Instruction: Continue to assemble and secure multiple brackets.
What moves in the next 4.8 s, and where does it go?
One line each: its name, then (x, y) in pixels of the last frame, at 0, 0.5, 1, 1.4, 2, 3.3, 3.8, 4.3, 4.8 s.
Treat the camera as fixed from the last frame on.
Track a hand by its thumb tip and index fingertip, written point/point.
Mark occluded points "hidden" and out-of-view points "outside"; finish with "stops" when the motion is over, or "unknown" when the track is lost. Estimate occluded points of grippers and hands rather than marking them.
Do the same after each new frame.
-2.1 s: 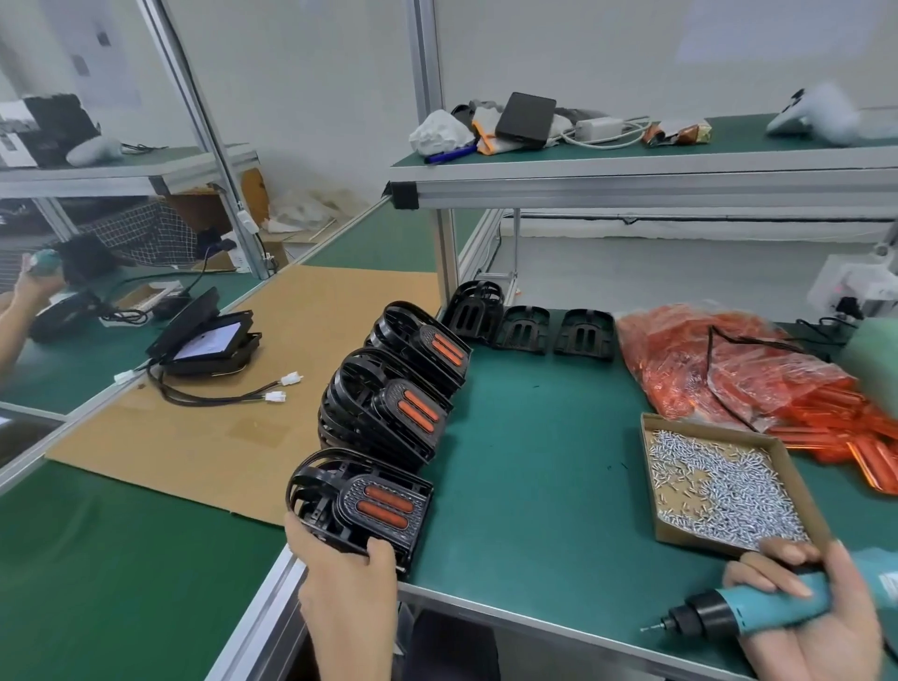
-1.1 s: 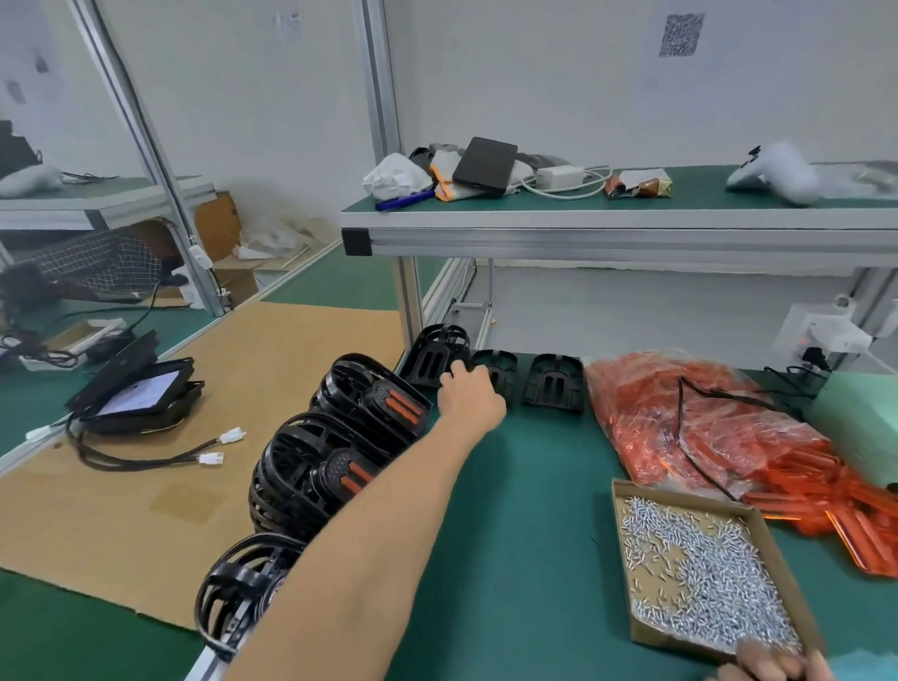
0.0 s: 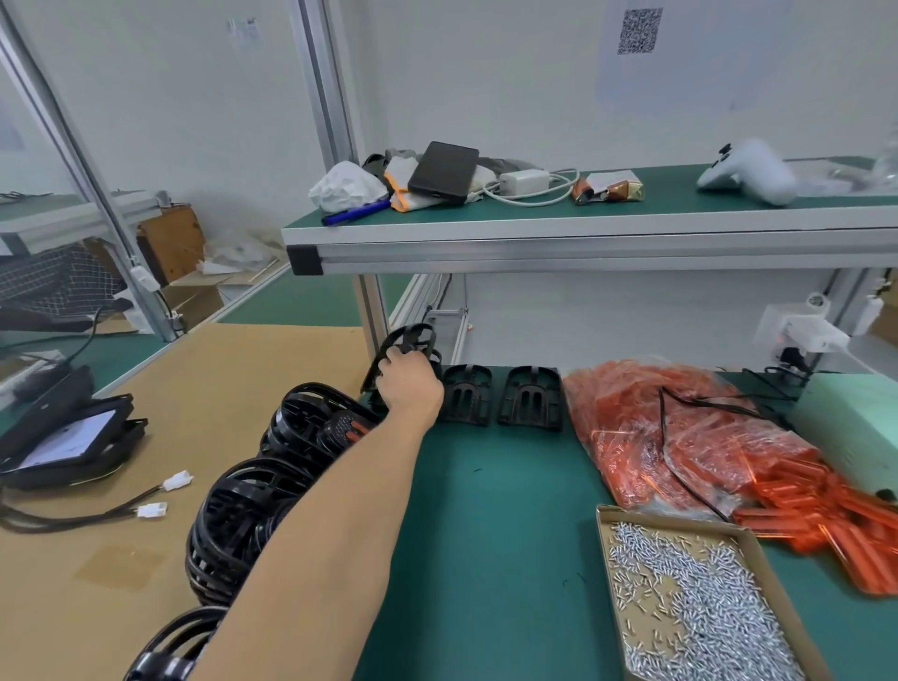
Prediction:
black plastic bracket: hidden hidden (576, 659) outside outside stops
orange reflector: hidden hidden hidden hidden hidden (843, 534) outside outside outside

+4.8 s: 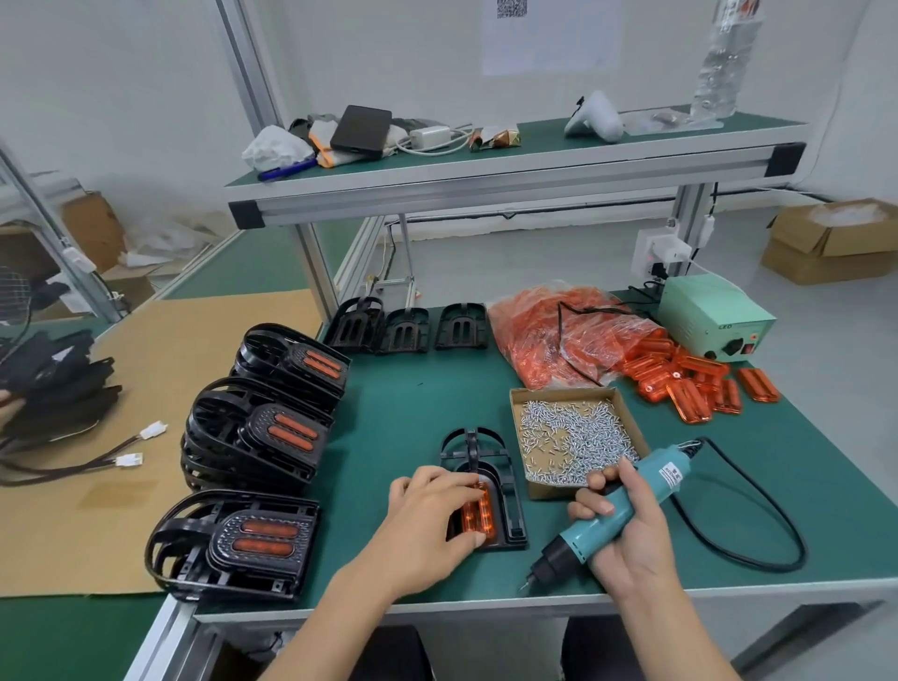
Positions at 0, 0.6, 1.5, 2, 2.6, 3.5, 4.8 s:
teal electric screwdriver: (609, 517) (610, 516) (611, 514) (609, 518) (610, 518) (587, 441) (500, 381)
small silver screw: hidden hidden hidden hidden (548, 439) (468, 489) hidden
left hand: (486, 530)/(483, 484) (483, 516)/(485, 477) (510, 467)/(506, 460) (563, 458)/(567, 460) (552, 444)/(551, 449) (457, 480)/(462, 514) (481, 474)/(478, 475)
right hand: (612, 460)/(610, 476) (612, 460)/(610, 475) (614, 460)/(610, 475) (617, 462)/(611, 479) (616, 461)/(613, 479) (597, 388)/(589, 405) (463, 356)/(470, 378)

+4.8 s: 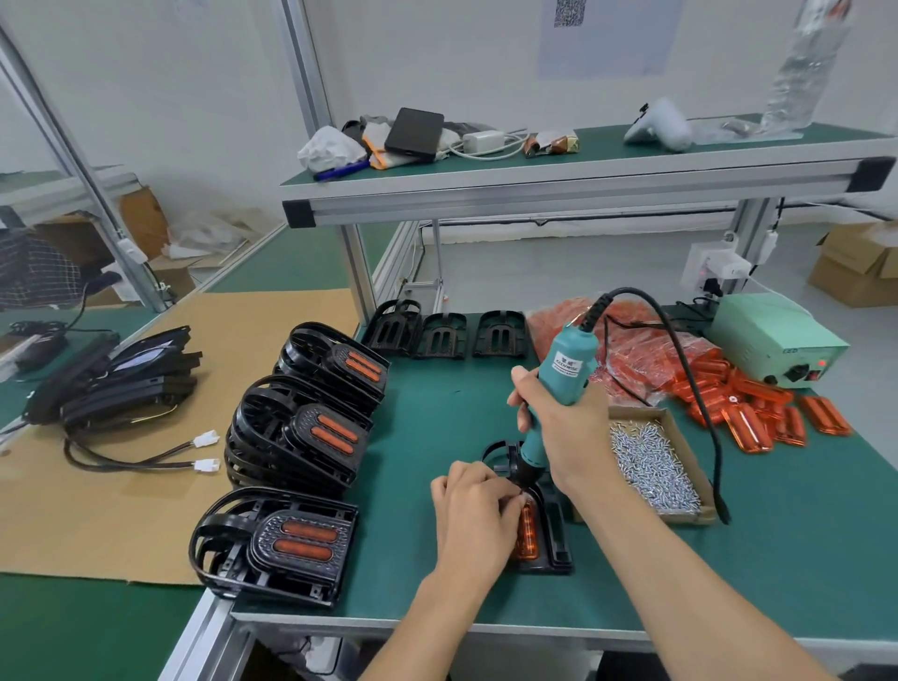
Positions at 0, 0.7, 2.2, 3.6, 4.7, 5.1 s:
teal electric screwdriver: (556, 397) (530, 407) (665, 487) (673, 535) (673, 533) (672, 507)
small silver screw: hidden hidden hidden hidden (572, 480) (549, 532)
left hand: (524, 491)/(520, 491) (523, 493)/(516, 488) (525, 499)/(527, 495) (587, 478)/(593, 471) (572, 490)/(575, 474) (548, 515)/(544, 531)
right hand: (518, 368)/(524, 392) (493, 376)/(499, 403) (681, 429)/(675, 449) (687, 478)/(683, 498) (694, 475)/(688, 494) (701, 453)/(692, 471)

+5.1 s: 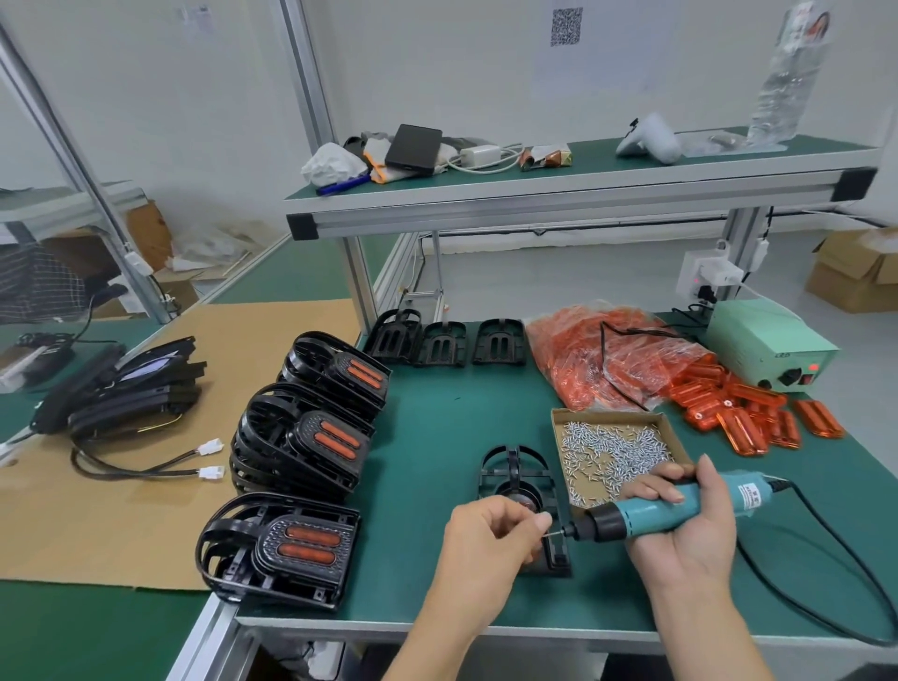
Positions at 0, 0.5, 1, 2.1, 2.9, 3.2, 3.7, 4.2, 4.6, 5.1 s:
teal electric screwdriver: (668, 508) (667, 500) (641, 460) (569, 439) (519, 447) (528, 452) (530, 453) (537, 448) (663, 487) (683, 543)
orange reflector: (515, 529) (515, 529) (515, 529) (515, 529) (515, 529) (515, 529) (515, 529) (515, 529) (515, 529) (492, 520)
small silver screw: (547, 534) (546, 540) (516, 524) hidden hidden hidden hidden hidden hidden hidden
left hand: (546, 516)/(542, 532) (540, 527)/(535, 554) (510, 503)/(526, 546) (530, 551)/(528, 543) (524, 559)/(520, 550) (527, 563)/(521, 557) (527, 564)/(521, 557) (528, 561)/(524, 552) (525, 557)/(522, 554) (586, 548)/(522, 506)
right hand: (694, 455)/(687, 473) (682, 445)/(675, 465) (647, 407)/(644, 427) (531, 410)/(538, 430) (470, 441)/(483, 468) (479, 445)/(497, 475) (478, 450)/(495, 474) (491, 444)/(497, 461) (676, 435)/(672, 452) (708, 489)/(698, 507)

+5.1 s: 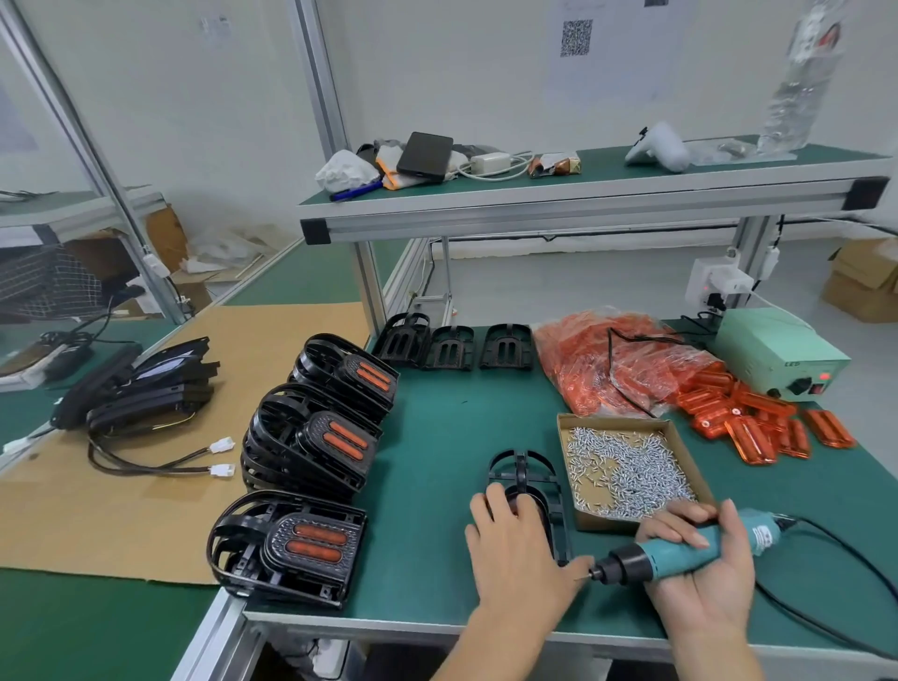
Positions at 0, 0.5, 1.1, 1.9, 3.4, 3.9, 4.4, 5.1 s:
teal electric screwdriver: (688, 550) (685, 550) (679, 549) (675, 552) (679, 550) (678, 551) (659, 516) (631, 467)
black plastic bracket: (529, 506) (469, 500) (470, 523) (378, 497) (293, 540) (284, 523) stops
orange reflector: (496, 522) (478, 514) (477, 530) (397, 512) (322, 533) stops
left hand: (590, 552)/(526, 509) (459, 499)/(455, 491) (431, 529)/(429, 550) (345, 545)/(305, 531) (275, 540)/(221, 551) (462, 393)/(459, 395) unknown
right hand: (714, 497)/(704, 514) (710, 498)/(701, 515) (698, 496)/(689, 512) (690, 502)/(680, 513) (683, 488)/(673, 504) (695, 496)/(688, 512) unknown

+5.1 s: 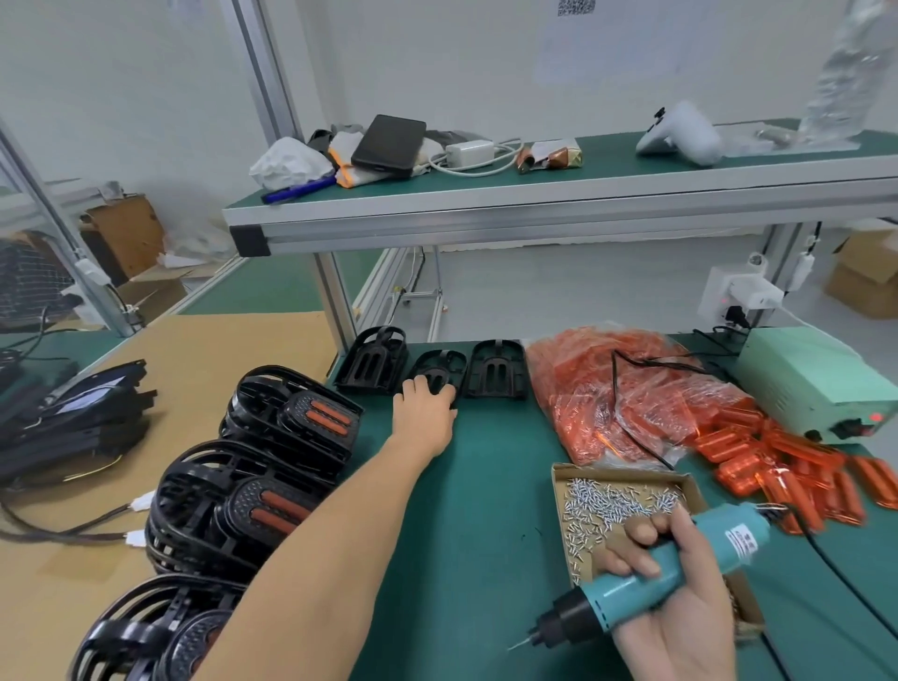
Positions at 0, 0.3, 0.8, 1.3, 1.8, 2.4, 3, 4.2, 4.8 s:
teal electric screwdriver: (652, 579) (648, 602) (696, 675) outside outside outside outside outside outside
black plastic bracket: (436, 374) (437, 374) (470, 516) (518, 608) stops
orange reflector: hidden hidden hidden hidden (801, 506) (801, 506) (804, 509) (514, 654) (517, 653)
left hand: (451, 406)/(443, 392) (425, 385)/(424, 390) (399, 554)/(418, 550) (446, 645)/(454, 672) (467, 631)/(449, 673) (767, 499)/(774, 459) (800, 526)/(802, 491) outside/(508, 659) outside/(512, 652)
right hand: (674, 510)/(663, 527) (665, 524)/(658, 549) (704, 584)/(708, 615) (724, 610)/(725, 643) (727, 618)/(723, 646) (716, 618)/(708, 642) (716, 615)/(705, 645) (712, 619)/(714, 652) (711, 618)/(711, 650)

